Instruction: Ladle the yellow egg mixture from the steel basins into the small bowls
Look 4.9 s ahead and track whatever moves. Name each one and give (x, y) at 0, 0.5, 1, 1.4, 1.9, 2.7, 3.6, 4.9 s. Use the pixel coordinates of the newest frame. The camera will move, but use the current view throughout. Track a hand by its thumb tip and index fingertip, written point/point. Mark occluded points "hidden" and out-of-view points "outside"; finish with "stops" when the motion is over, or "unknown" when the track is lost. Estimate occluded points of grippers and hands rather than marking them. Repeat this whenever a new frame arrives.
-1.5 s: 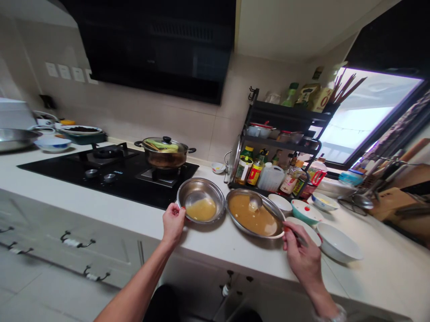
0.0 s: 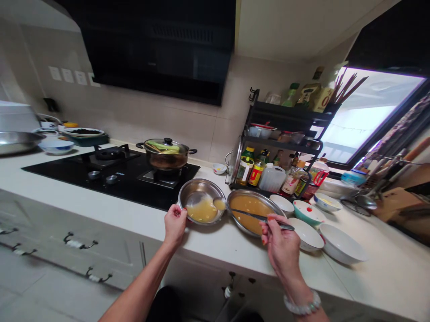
steel ladle with dark handle: (251, 215) (280, 220) (243, 223) (233, 218) (238, 214) (273, 218) (236, 217) (238, 220)
right hand: (269, 216)/(270, 216) (294, 229)/(291, 224) (251, 234)/(245, 227) (245, 222)/(244, 220) (256, 215)/(257, 215) (283, 237)/(276, 231) (253, 218)/(252, 218) (246, 231)/(243, 225)

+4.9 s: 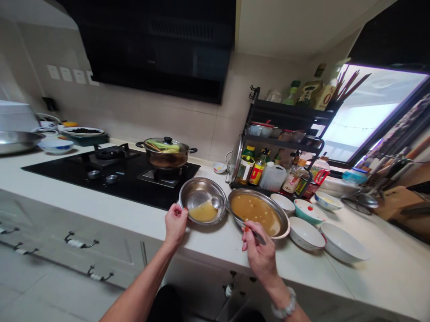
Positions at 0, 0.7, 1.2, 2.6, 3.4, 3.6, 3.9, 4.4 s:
steel ladle with dark handle: (239, 220) (237, 217) (269, 214) (236, 218) (279, 218) (278, 219) (244, 218) (232, 219)
right hand: (247, 230)/(243, 225) (253, 218)/(253, 219) (287, 217)/(289, 217) (252, 220)/(251, 220) (293, 228)/(290, 223) (287, 238)/(281, 232) (257, 234)/(252, 227) (246, 222)/(245, 222)

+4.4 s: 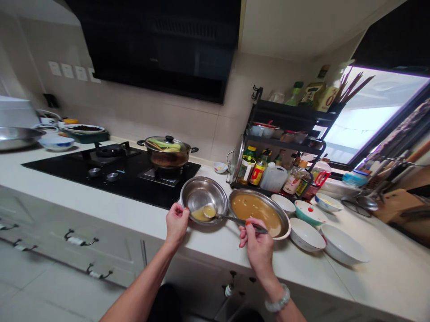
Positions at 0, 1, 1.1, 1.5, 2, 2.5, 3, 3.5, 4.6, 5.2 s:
steel ladle with dark handle: (233, 219) (270, 214) (274, 214) (266, 214) (231, 221) (236, 219) (258, 214) (278, 219) (236, 220) (262, 213)
right hand: (248, 222)/(247, 222) (288, 218)/(289, 218) (290, 222)/(288, 220) (277, 235)/(272, 228) (241, 229)/(238, 224) (253, 219)/(252, 220) (278, 217)/(280, 217) (287, 236)/(280, 230) (254, 221)/(254, 220) (282, 216)/(285, 217)

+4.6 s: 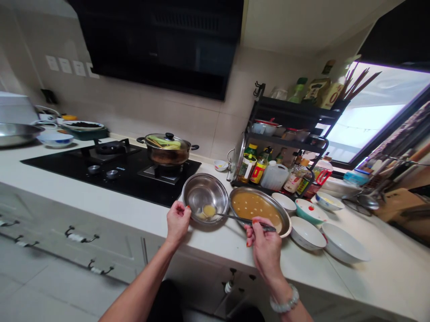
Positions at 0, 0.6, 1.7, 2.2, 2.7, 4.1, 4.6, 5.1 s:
steel ladle with dark handle: (236, 218) (264, 211) (235, 218) (232, 218) (252, 209) (237, 217) (232, 219) (279, 214)
right hand: (255, 219)/(255, 219) (283, 215)/(286, 215) (243, 230)/(239, 223) (248, 216)/(250, 217) (271, 211)/(273, 211) (249, 230)/(242, 224) (251, 219)/(252, 219) (300, 220)/(301, 219)

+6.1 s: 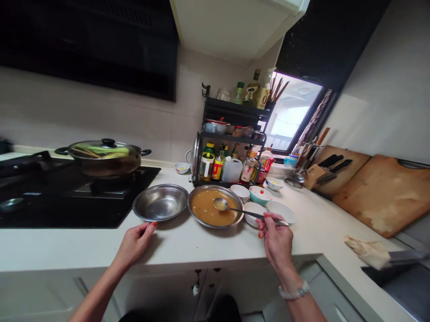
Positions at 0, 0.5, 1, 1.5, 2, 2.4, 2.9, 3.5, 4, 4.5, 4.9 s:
steel ladle with dark handle: (249, 213) (268, 211) (280, 218) (249, 214) (251, 216) (263, 214) (283, 222) (243, 215) (239, 215) (244, 215) (248, 218)
right hand: (265, 213)/(267, 214) (286, 212)/(288, 213) (294, 227)/(293, 223) (263, 227)/(260, 222) (268, 216)/(268, 217) (281, 214)/(284, 214) (299, 228)/(297, 225) (253, 224)/(247, 220) (254, 218)/(250, 217) (255, 222)/(251, 219) (261, 216)/(261, 217)

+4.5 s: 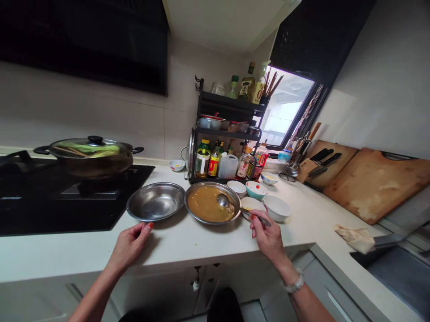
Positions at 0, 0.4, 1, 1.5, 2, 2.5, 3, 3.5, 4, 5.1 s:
steel ladle with dark handle: (242, 210) (246, 213) (255, 208) (281, 212) (267, 211) (247, 213) (252, 211) (279, 211) (274, 212) (255, 212)
right hand: (253, 217)/(249, 214) (259, 210)/(258, 211) (273, 206)/(274, 207) (298, 211)/(298, 213) (282, 226)/(276, 220) (263, 214)/(262, 214) (271, 210)/(272, 211) (297, 210)/(298, 212) (287, 226)/(283, 220) (273, 211)/(274, 211)

